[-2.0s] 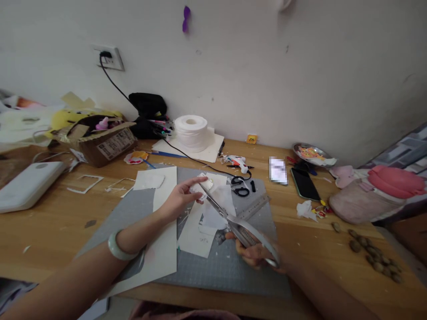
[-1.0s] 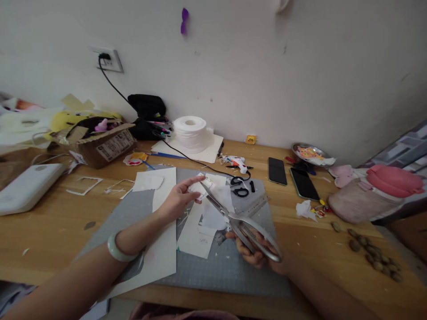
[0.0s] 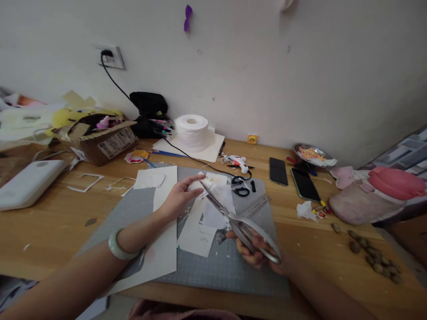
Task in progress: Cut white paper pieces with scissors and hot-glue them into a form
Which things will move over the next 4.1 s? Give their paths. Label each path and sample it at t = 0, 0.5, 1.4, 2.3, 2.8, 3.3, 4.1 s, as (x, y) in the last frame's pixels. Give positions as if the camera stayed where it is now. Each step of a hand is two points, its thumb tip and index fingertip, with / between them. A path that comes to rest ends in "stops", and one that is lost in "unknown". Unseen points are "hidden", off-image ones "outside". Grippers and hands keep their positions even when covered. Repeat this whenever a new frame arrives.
right hand: (256, 240)/(232, 240) (248, 248)/(229, 239) (258, 234)/(230, 236) (248, 245)/(230, 239) (256, 236)/(232, 239) (256, 236)/(233, 240) (247, 250)/(229, 239)

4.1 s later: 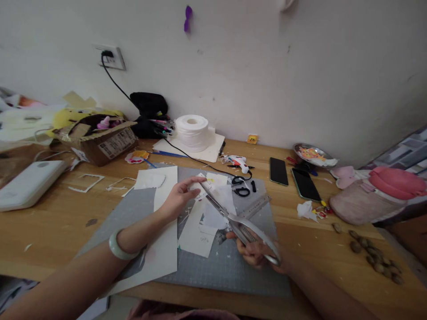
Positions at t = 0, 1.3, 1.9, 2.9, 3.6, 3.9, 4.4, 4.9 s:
right hand: (248, 250)/(230, 239) (259, 236)/(234, 241) (248, 247)/(230, 240) (260, 237)/(234, 239) (260, 239)/(231, 235) (260, 236)/(231, 235) (253, 240)/(232, 238) (247, 249)/(230, 238)

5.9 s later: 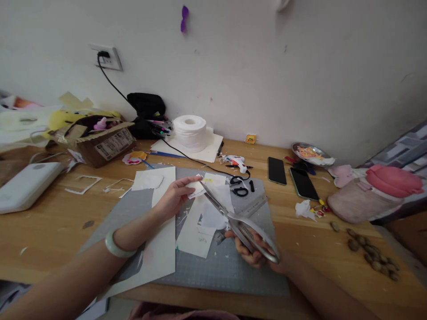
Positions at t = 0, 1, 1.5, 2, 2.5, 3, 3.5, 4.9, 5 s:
right hand: (257, 238)/(228, 236) (246, 253)/(227, 238) (257, 238)/(231, 238) (246, 250)/(228, 236) (246, 251)/(228, 238) (246, 251)/(228, 237) (245, 254)/(227, 237) (255, 243)/(230, 237) (253, 243)/(229, 238)

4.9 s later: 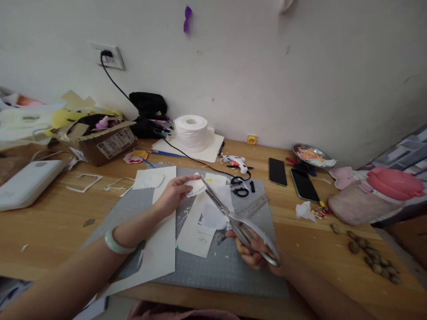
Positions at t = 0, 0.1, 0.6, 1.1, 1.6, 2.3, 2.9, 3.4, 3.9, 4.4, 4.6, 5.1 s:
small cream paper template: (197, 185) (197, 186) (198, 184) (198, 185) (198, 184) (199, 184) (199, 185) (201, 188) (199, 187) (203, 189) (205, 189) (204, 192)
small white tissue piece: (195, 191) (195, 192) (194, 190) (195, 191) (196, 191) (197, 192) (197, 193) (200, 199) (196, 202) (202, 201) (196, 200) (191, 193)
left hand: (195, 190)/(201, 178) (195, 189)/(201, 178) (194, 188)/(200, 177) (195, 188)/(201, 179) (196, 189)/(199, 176) (197, 190)/(200, 176) (199, 183)/(198, 175) (202, 185)/(201, 179) (198, 180)/(196, 182) (205, 198)/(200, 179) (203, 188)/(200, 183) (199, 187)/(195, 180)
right hand: (255, 243)/(230, 238) (253, 244)/(229, 238) (248, 246)/(229, 239) (250, 245)/(229, 238) (246, 244)/(229, 238) (244, 249)/(228, 235) (255, 235)/(232, 240) (250, 235)/(227, 236) (247, 238)/(228, 237) (246, 237)/(232, 239) (247, 231)/(233, 236) (249, 223)/(236, 232)

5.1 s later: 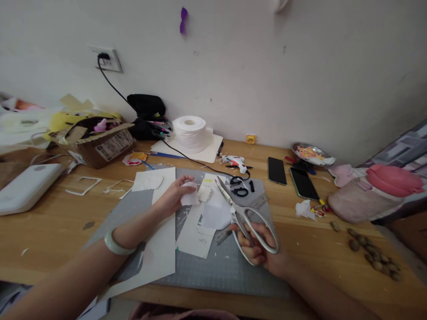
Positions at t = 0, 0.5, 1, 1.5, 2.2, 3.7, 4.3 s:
small white tissue piece: (190, 194) (189, 190) (191, 188) (191, 186) (195, 178) (198, 186) (195, 183)
left hand: (198, 188)/(194, 180) (194, 188)/(189, 176) (196, 180)/(190, 184) (193, 187)/(190, 178) (192, 181)/(183, 173) (197, 182)/(190, 178) (191, 179)/(193, 180)

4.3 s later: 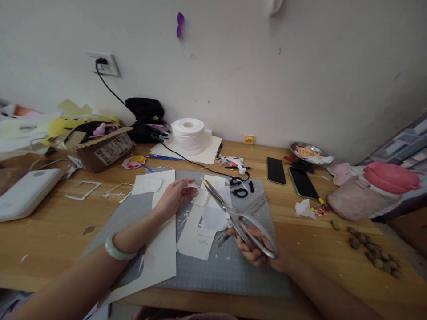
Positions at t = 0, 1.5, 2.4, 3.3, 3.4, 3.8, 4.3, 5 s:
small white tissue piece: (195, 185) (196, 180) (204, 187) stops
left hand: (191, 181)/(192, 181) (198, 188)/(196, 179) (205, 197)/(204, 183) (205, 197)/(205, 183) (205, 197)/(204, 183) (204, 197)/(204, 183) (199, 197)/(202, 181) (204, 198)/(206, 181)
right hand: (247, 228)/(232, 237) (255, 231)/(233, 239) (248, 245)/(230, 245) (240, 245)/(227, 243) (241, 248)/(227, 243) (255, 243)/(228, 241) (254, 241)/(228, 240) (247, 251)/(226, 240)

